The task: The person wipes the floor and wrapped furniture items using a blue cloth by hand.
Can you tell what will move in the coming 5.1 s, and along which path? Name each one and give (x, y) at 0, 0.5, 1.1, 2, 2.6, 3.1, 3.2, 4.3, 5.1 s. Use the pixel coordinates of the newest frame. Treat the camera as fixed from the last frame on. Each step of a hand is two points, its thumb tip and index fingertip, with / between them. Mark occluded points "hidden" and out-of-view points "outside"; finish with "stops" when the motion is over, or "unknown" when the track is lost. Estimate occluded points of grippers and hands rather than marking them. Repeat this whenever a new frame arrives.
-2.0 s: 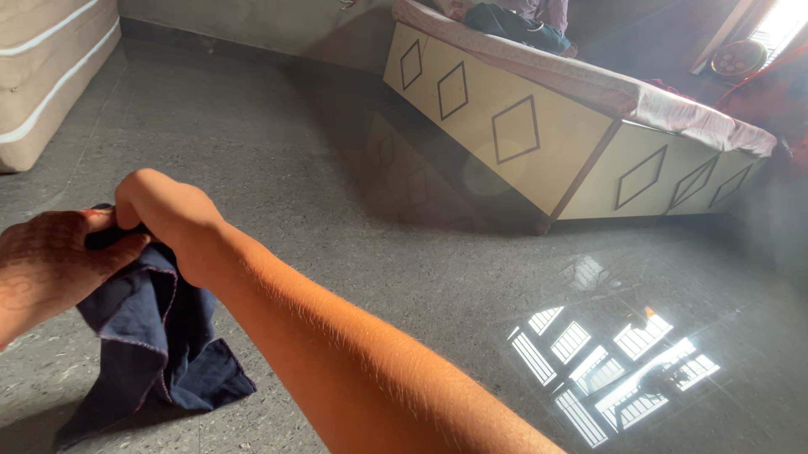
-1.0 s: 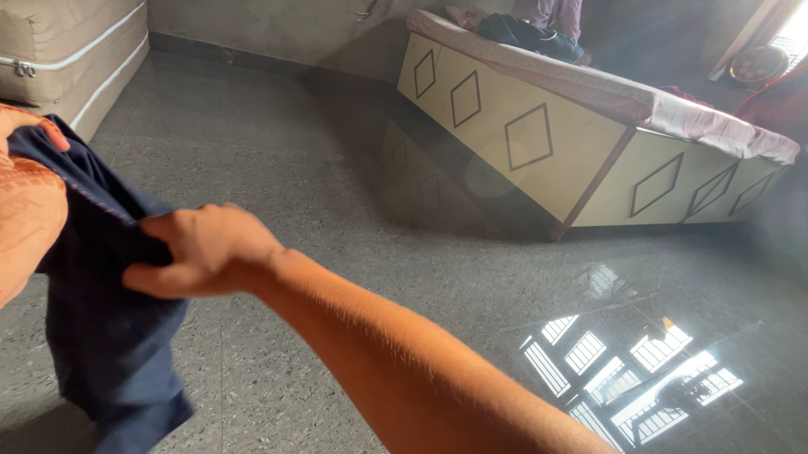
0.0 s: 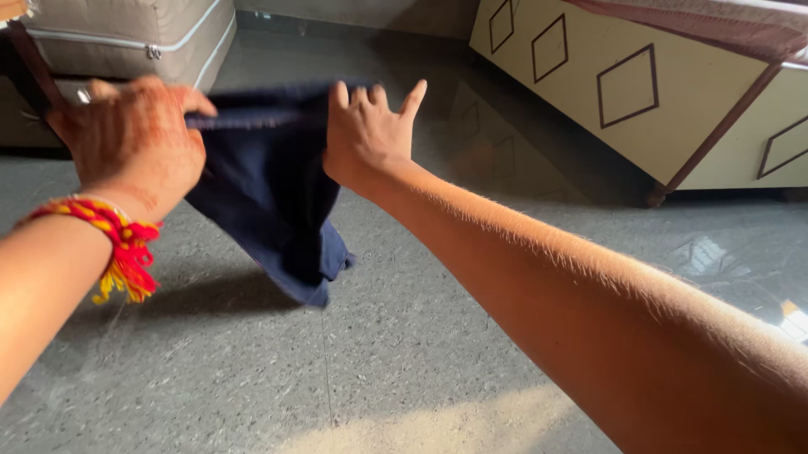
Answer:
dark blue cloth: (271, 183) (302, 330) (289, 350) (296, 323) (295, 323) (305, 324) (301, 326) (308, 325) (311, 299)
left hand: (186, 138)/(201, 125) (231, 323)/(241, 314) (228, 316)/(228, 288) (302, 372)/(288, 336) (291, 368)/(277, 335) (289, 391)/(282, 355) (288, 394)/(282, 356) (304, 350)/(289, 341) (312, 325)/(297, 304)
right hand: (337, 155)/(344, 94) (372, 304)/(360, 280) (321, 319)/(291, 291) (308, 383)/(292, 345) (297, 375)/(291, 336) (303, 375)/(302, 338) (305, 380)/(301, 342) (329, 384)/(308, 342) (330, 354)/(316, 316)

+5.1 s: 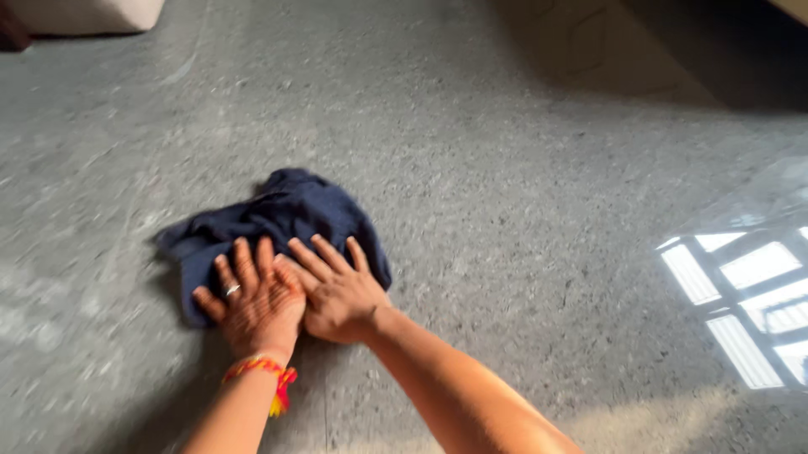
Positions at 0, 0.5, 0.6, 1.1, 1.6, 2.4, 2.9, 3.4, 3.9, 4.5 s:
dark blue cloth: (278, 237) (359, 260) (393, 266) (427, 265) (412, 258) (463, 259) (442, 246) (461, 330) (431, 250) (426, 318)
left hand: (283, 269)/(262, 242) (371, 284)/(351, 254) (403, 288)/(382, 260) (469, 259)/(433, 226) (466, 256)/(429, 216) (530, 299)/(508, 255) (501, 281)/(468, 232) (520, 361)/(500, 302) (489, 245)/(459, 213) (467, 321)/(445, 276)
right hand: (306, 308)/(285, 260) (384, 342)/(375, 282) (426, 347)/(413, 293) (555, 287)/(563, 265) (553, 287)/(563, 262) (537, 292)/(554, 257) (529, 293)/(545, 267) (544, 280)/(557, 257) (544, 285)/(562, 254) (542, 279)/(564, 247)

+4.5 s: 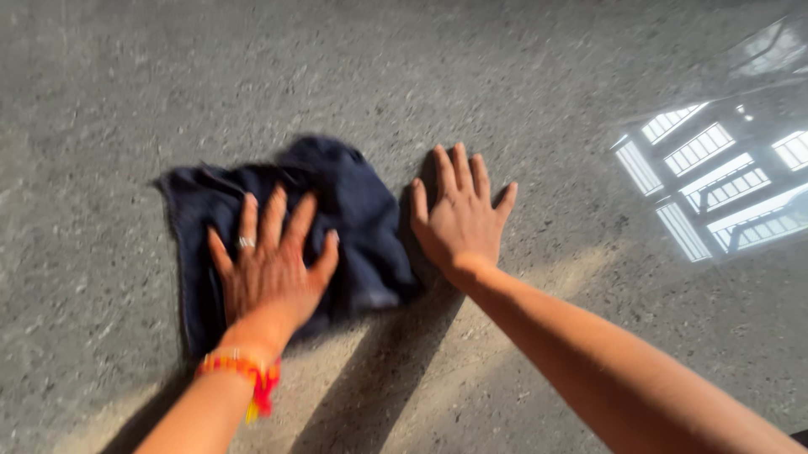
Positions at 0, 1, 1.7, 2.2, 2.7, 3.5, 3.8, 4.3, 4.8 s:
dark blue cloth: (288, 240) (339, 235) (349, 160) (314, 182) (210, 229) (297, 194) (276, 195) (315, 192) (337, 194)
left hand: (335, 237)/(310, 191) (382, 247)/(369, 197) (393, 154)/(367, 124) (357, 193)/(342, 152) (264, 209)/(217, 180) (352, 186)/(316, 148) (342, 169)/(284, 144) (374, 188)/(334, 148) (383, 214)/(355, 163)
right hand: (418, 183)/(444, 144) (425, 199)/(447, 146) (418, 201)/(443, 145) (412, 194)/(442, 148) (409, 189)/(442, 147) (413, 190)/(447, 148) (412, 189)/(446, 146) (411, 196)/(444, 148) (416, 198)/(445, 152)

